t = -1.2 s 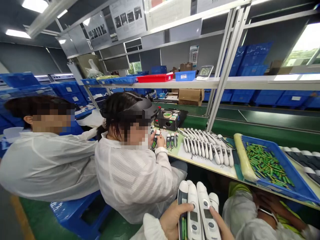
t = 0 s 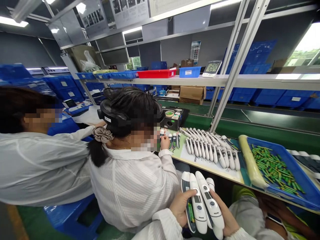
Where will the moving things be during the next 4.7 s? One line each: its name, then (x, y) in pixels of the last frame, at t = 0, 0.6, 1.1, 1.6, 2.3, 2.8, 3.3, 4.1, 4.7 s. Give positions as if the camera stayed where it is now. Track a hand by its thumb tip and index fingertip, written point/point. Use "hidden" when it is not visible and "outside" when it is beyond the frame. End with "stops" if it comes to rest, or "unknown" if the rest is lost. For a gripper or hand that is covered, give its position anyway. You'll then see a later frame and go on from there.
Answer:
bunch of white digital thermometers: (201, 203) (203, 209) (205, 214) (206, 221) (205, 223) (205, 225) (207, 231) (204, 227) (207, 227)
left hand: (196, 191)/(197, 188) (199, 197)/(199, 192) (201, 201)/(200, 197) (201, 207)/(202, 205) (200, 211)/(201, 205) (202, 213)/(200, 203) (204, 224)/(202, 208) (202, 217)/(198, 202) (202, 215)/(199, 201)
right hand: (206, 189)/(196, 190) (209, 196)/(200, 195) (212, 202)/(203, 200) (213, 210)/(205, 209) unknown

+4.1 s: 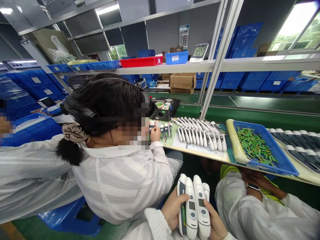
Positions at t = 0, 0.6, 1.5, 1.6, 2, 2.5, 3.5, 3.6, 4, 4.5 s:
bunch of white digital thermometers: (194, 205) (196, 205) (195, 197) (195, 198) (196, 202) (194, 201) (198, 204) (198, 204) (196, 203) (187, 194)
left hand: (191, 197)/(188, 184) (192, 195)/(189, 184) (191, 191)/(187, 178) (190, 192)/(188, 178) (191, 198)/(189, 182) (189, 196)/(186, 180) (193, 199)/(191, 183) (194, 199)/(191, 183) (192, 197)/(189, 182) (182, 187)/(179, 177)
right hand: (202, 197)/(194, 197) (202, 195)/(194, 194) (203, 192)/(195, 189) (203, 193)/(195, 189) (206, 198)/(197, 198) (204, 197)/(194, 196) (206, 199)/(196, 199) (207, 199)/(198, 200) (204, 196)/(195, 194) (193, 183)/(192, 184)

